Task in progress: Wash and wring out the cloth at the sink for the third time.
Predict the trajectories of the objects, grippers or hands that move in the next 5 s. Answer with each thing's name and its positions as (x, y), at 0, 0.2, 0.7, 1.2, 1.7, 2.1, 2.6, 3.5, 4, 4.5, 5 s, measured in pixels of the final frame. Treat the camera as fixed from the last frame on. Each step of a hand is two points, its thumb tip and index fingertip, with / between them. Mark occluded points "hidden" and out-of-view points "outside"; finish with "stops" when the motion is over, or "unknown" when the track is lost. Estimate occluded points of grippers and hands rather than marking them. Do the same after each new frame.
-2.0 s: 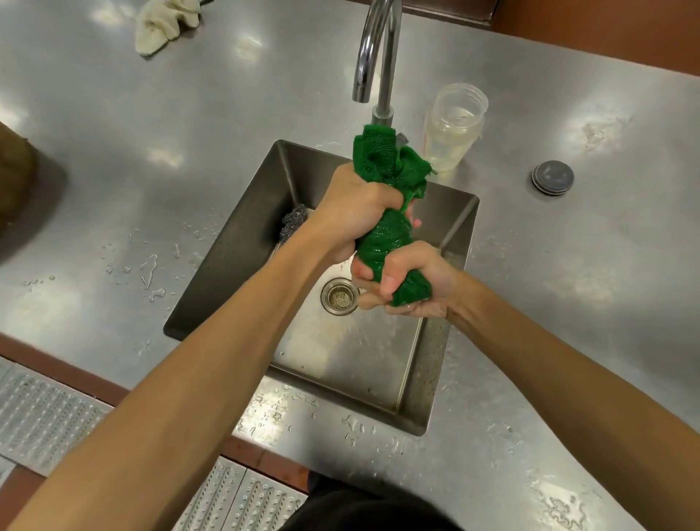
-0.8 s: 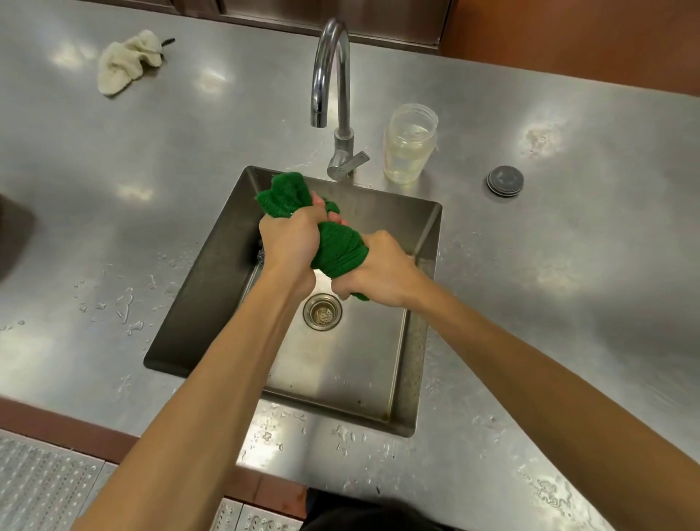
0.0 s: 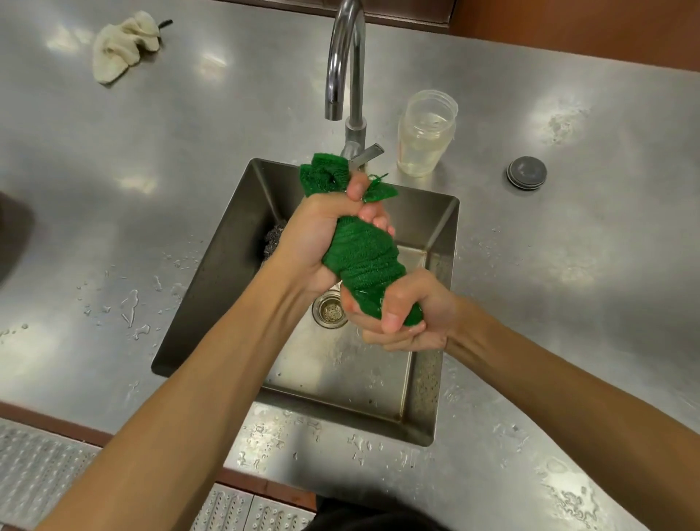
green cloth: (361, 246) (359, 251) (396, 266) (633, 400) outside hidden hidden hidden hidden hidden hidden
left hand: (374, 218)/(360, 202) (377, 224)/(363, 204) (392, 198)/(396, 207) (598, 310)/(578, 312) outside unknown
right hand: (379, 334)/(356, 311) (358, 330)/(364, 318) (424, 278)/(397, 272) (686, 456)/(647, 397) outside unknown

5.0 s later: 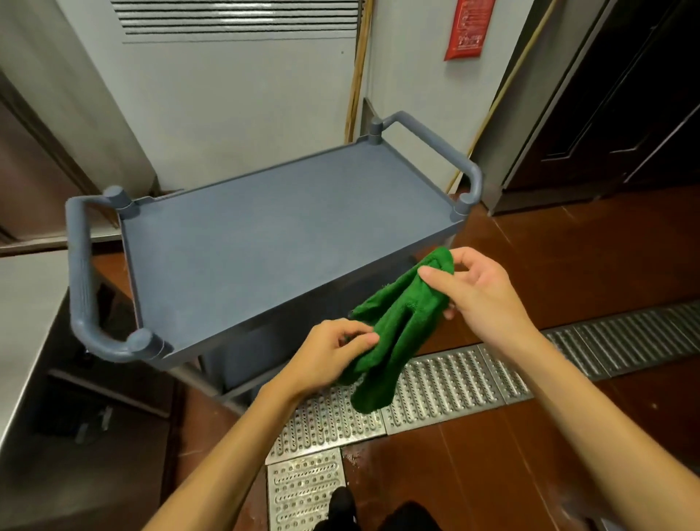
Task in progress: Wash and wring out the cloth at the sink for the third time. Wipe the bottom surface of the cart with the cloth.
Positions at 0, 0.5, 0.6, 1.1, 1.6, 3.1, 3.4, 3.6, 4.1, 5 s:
green cloth: (399, 328) (406, 290) (402, 298) (387, 334) (370, 352) hidden (285, 339) (284, 347) (277, 344) (274, 340)
left hand: (376, 335)/(381, 338) (357, 286)/(352, 302) (366, 289)/(356, 305) (360, 346)/(343, 340) (332, 364)/(334, 362) unknown
right hand: (423, 270)/(427, 269) (438, 249)/(450, 202) (441, 265)/(427, 245) (417, 317)/(420, 307) (390, 337)/(393, 331) unknown

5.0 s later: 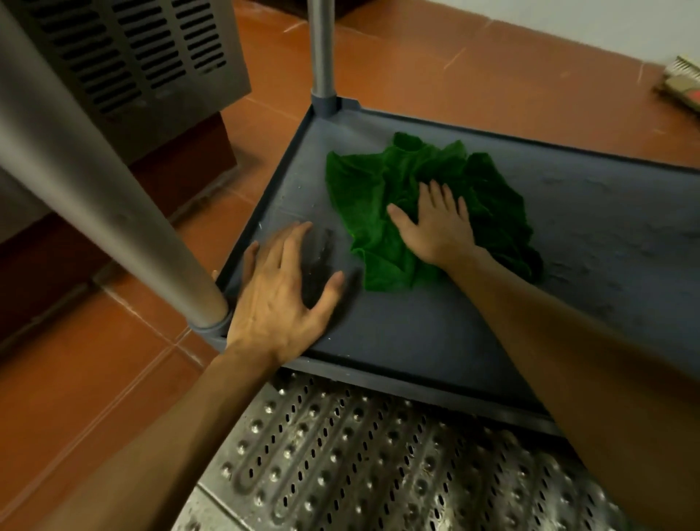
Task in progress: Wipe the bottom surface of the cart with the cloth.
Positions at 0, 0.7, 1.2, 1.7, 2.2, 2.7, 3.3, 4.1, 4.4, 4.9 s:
green cloth: (427, 211) (340, 257) (354, 274) (425, 283) (475, 289) (674, 330) outside outside (598, 295) (473, 292)
left hand: (341, 271)/(311, 221) (324, 269)/(301, 222) (320, 266)/(301, 228) (374, 285)/(346, 242) (472, 316)/(426, 257) (461, 316)/(410, 262) (477, 336)/(446, 298) (485, 358)/(444, 305) (489, 352)/(448, 275) (491, 346)/(440, 272)
right hand: (390, 207)/(423, 182) (279, 318)/(274, 251) (329, 307)/(337, 250) (430, 299)/(439, 248) (487, 307)/(502, 257) outside outside (600, 307)/(656, 291) (509, 279)/(550, 249) (420, 305)/(407, 269)

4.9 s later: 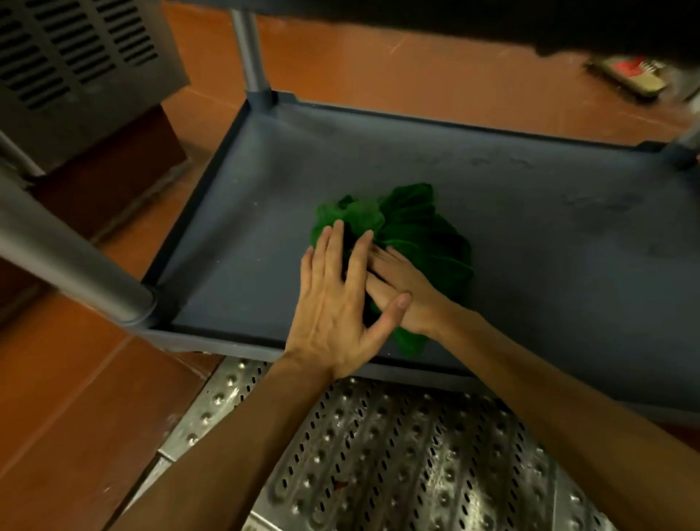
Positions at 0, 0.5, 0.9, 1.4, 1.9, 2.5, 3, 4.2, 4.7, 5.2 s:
green cloth: (399, 252) (394, 277) (357, 259) (293, 211) (327, 185) (502, 195) (492, 187) (215, 287) (213, 306) (275, 250)
left hand: (405, 291)/(365, 235) (296, 289)/(266, 248) (298, 309)/(256, 246) (304, 308)/(248, 243) (293, 301)/(256, 249) (309, 304)/(270, 254) (418, 314)/(395, 267) unknown
right hand: (352, 267)/(342, 238) (354, 300)/(352, 259) (308, 281)/(312, 237) (254, 215)/(257, 183) (307, 168)/(324, 146) (518, 185)/(549, 180) (499, 188)/(546, 185) (161, 325)/(178, 283) (163, 364)/(166, 303) (305, 243)/(302, 206)

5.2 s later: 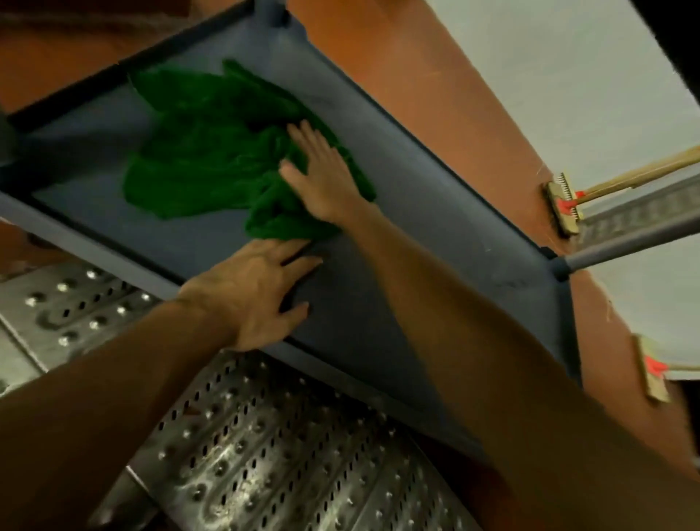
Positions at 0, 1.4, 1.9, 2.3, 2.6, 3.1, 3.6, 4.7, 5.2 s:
green cloth: (246, 153) (473, 263) (331, 127) (231, 123) (289, 175) (391, 251) (323, 229) (177, 133) outside
left hand: (313, 305)/(319, 255) (326, 319)/(335, 249) (329, 322)/(338, 254) (311, 296)/(299, 278) (305, 278)/(288, 252) (310, 275)/(294, 242) (290, 225)/(274, 185) (132, 57)/(155, 116) unknown
right hand: (282, 164)/(296, 130) (470, 250)/(474, 247) (298, 107)/(311, 95) (225, 139)/(220, 109) (318, 218)/(328, 187) (415, 322)/(421, 286) (320, 292)/(306, 242) (179, 188)/(136, 135) unknown

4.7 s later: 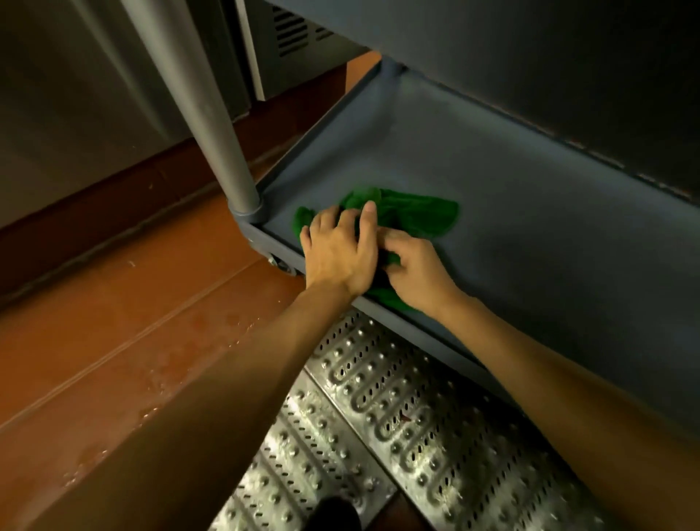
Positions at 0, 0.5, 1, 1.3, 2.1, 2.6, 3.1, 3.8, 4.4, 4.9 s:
green cloth: (385, 232) (380, 304) hidden hidden hidden hidden hidden hidden hidden hidden
left hand: (369, 205)/(367, 221) (285, 213)/(332, 240) unknown
right hand: (388, 265)/(361, 238) (402, 290)/(380, 194) unknown

